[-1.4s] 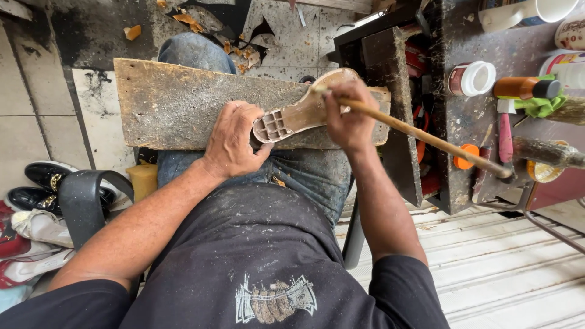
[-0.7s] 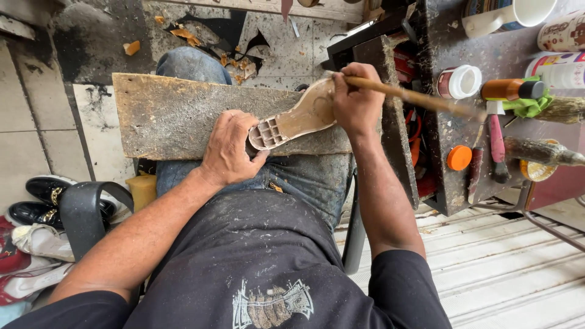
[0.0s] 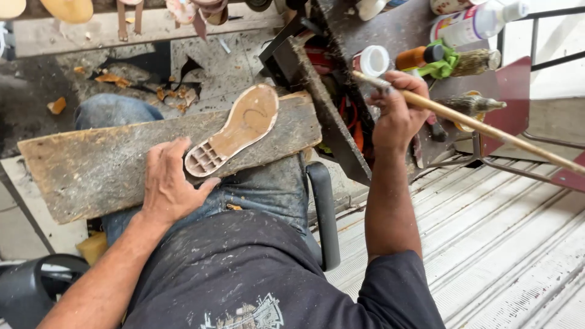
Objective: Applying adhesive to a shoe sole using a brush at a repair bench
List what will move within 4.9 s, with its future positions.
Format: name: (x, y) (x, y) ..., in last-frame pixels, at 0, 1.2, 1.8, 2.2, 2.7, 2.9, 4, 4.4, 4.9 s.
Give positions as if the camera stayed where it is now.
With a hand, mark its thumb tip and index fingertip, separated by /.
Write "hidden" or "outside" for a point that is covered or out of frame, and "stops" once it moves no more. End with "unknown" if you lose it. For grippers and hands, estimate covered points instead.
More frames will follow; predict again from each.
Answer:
tan shoe sole with grid heel: (233, 134) (162, 177) (208, 162) (217, 163) (224, 162) (217, 153) (223, 167) stops
long wooden-handled brush: (466, 121) (465, 87) (373, 143) (347, 158) (352, 156) (324, 206) (362, 162) (365, 173) (330, 210)
left hand: (213, 178)/(188, 145) (137, 121)/(169, 112) (196, 96)/(229, 113) (213, 99)/(237, 102) (218, 97)/(240, 102) (211, 88)/(231, 97) (221, 109)/(237, 122) (220, 101)/(240, 114) (222, 105)/(241, 104)
right hand: (390, 84)/(397, 86) (416, 63)/(418, 73) (312, 151)/(328, 137) (245, 154)/(258, 152) (247, 140)/(259, 143) (236, 174)/(242, 180) (253, 131)/(267, 135) (258, 154)/(262, 160) (228, 169)/(241, 176)

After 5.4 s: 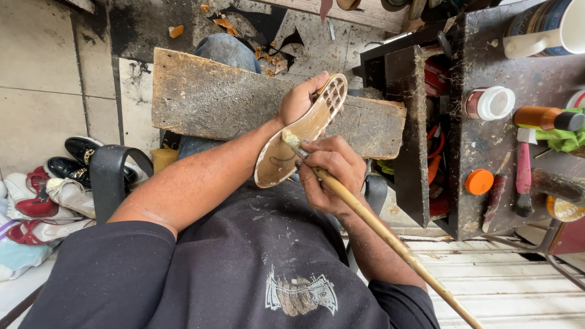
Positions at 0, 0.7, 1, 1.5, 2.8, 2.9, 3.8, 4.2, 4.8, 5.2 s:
tan shoe sole with grid heel: (302, 132) (300, 137) (303, 138) (308, 145) (234, 125) (235, 126) (282, 133) (291, 140) (291, 146) (291, 144)
long wooden-handled brush: (381, 229) (431, 206) (448, 182) (479, 159) outside outside (565, 165) (510, 169) (493, 179) (501, 197)
left hand: (327, 75)/(339, 94) (321, 79)/(324, 92) (328, 81)/(339, 94) (339, 88)/(344, 107) (253, 61)/(285, 103) (255, 62)/(287, 102) (319, 71)/(338, 104) (334, 76)/(353, 115) (337, 86)/(357, 117) (336, 83)/(356, 115)
right hand: (300, 157)/(306, 166) (310, 153)/(315, 156) (340, 136)/(350, 139) (389, 103)/(403, 109) (516, 104)/(528, 102) (540, 103)/(551, 107) (545, 140)/(534, 140) (414, 130)/(421, 126) (376, 122)/(389, 128) (384, 115)/(395, 124)

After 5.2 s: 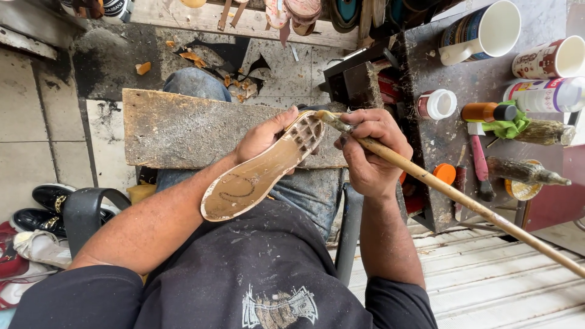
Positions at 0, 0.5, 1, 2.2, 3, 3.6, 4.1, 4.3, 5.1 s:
tan shoe sole with grid heel: (263, 168) (266, 169) (264, 170) (266, 173) (263, 171) (264, 175) (264, 178) (262, 177) (268, 133)
long wooden-handled brush: (450, 192) (457, 154) (446, 183) (438, 168) (444, 148) (440, 160) (432, 194) (443, 185) (517, 183)
left hand: (297, 108)/(319, 134) (297, 110)/(319, 138) (295, 108)/(317, 136) (295, 115)/(316, 145) (292, 113)/(310, 133) (291, 117)/(299, 129) (293, 121)/(305, 145) (296, 122)/(307, 146) (252, 92)/(263, 77)
right hand: (341, 132)/(353, 139) (359, 120)/(373, 125) (334, 138)/(351, 144) (340, 126)/(353, 135) (352, 121)/(364, 127) (342, 126)/(359, 136) (321, 146)/(334, 160) (345, 135)/(360, 144) (431, 133)/(440, 137)

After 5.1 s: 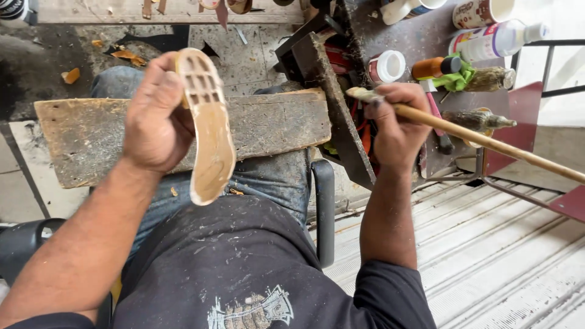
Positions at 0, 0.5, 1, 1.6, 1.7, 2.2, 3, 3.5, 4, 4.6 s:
tan shoe sole with grid heel: (209, 126) (207, 112) (194, 140) (199, 169) (202, 172) (208, 178) (212, 165) (232, 147) (245, 125) (250, 124)
long wooden-handled brush: (466, 134) (500, 137) (506, 106) (503, 93) (503, 92) (495, 107) (477, 144) (430, 132) (373, 154) (372, 176)
left hand: (179, 83)/(190, 64) (164, 121)/(164, 79) (137, 142)/(148, 106) (124, 140)/(177, 153) (136, 147)/(182, 160) (167, 177)/(187, 169) (180, 187)/(205, 156) (209, 169)/(239, 135) (207, 118)/(250, 106) (226, 117)/(256, 106)
right hand: (381, 97)/(389, 101) (434, 104)/(441, 94) (430, 80)/(437, 75) (409, 71)/(412, 70) (413, 70)/(418, 70) (425, 73)/(429, 76) (435, 88)/(425, 88) (390, 111)/(392, 108) (274, 149)/(291, 141) (262, 152)/(281, 149)

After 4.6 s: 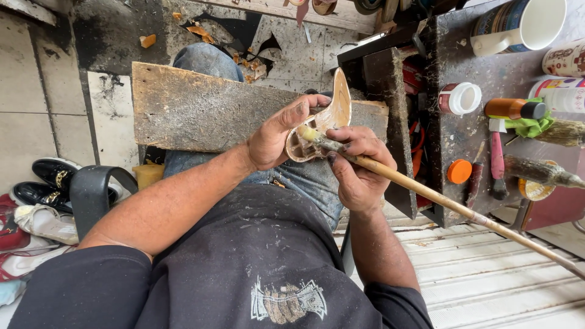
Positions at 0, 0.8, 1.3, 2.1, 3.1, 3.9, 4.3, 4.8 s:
long wooden-handled brush: (441, 200) (446, 200) (446, 201) (440, 201) (416, 232) (446, 225) (456, 196) (438, 209)
left hand: (305, 110)/(329, 105) (309, 110)/(331, 104) (307, 109)/(331, 106) (308, 115)/(324, 107) (308, 112)/(322, 109) (302, 120)/(332, 115) (302, 115)/(335, 103) (299, 99)/(337, 100)
right hand: (331, 152)/(350, 153) (336, 149)/(350, 155) (333, 151)/(347, 156) (336, 141)/(348, 149) (322, 157)/(328, 167) (348, 148)/(346, 157) (364, 136)/(369, 142) (330, 162)/(340, 166)

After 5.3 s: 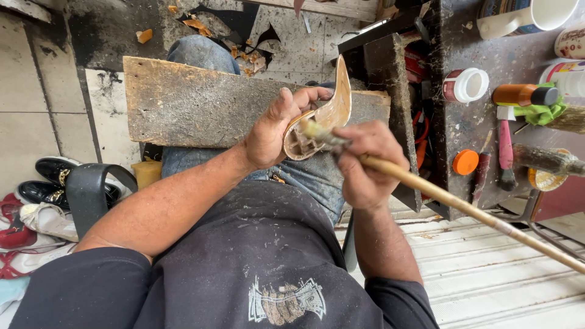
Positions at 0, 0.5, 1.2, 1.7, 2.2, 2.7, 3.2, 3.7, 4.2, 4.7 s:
tan shoe sole with grid heel: (324, 114) (323, 117) (309, 122) (298, 122) (297, 119) (298, 119) (298, 122) (299, 117) (300, 117) (296, 143)
long wooden-handled brush: (443, 197) (450, 182) (499, 180) (546, 214) (583, 170) (569, 146) outside (552, 155) (524, 169) (512, 176)
left hand: (284, 90)/(335, 96) (288, 98)/(329, 99) (280, 106)/(302, 110) (263, 112)/(281, 113) (268, 161)/(269, 110) (273, 163)/(272, 100) (269, 167)/(276, 108) (274, 158)/(268, 101) (282, 152)/(276, 104) (278, 118)/(302, 109)
right hand: (339, 151)/(345, 154) (345, 141)/(350, 147) (413, 136)/(423, 140) (461, 132)/(473, 142) (503, 111)/(513, 107) (483, 95)/(490, 88) (510, 101)/(524, 103) (520, 120)/(527, 125) (461, 132)/(478, 137) (431, 146)/(453, 145)

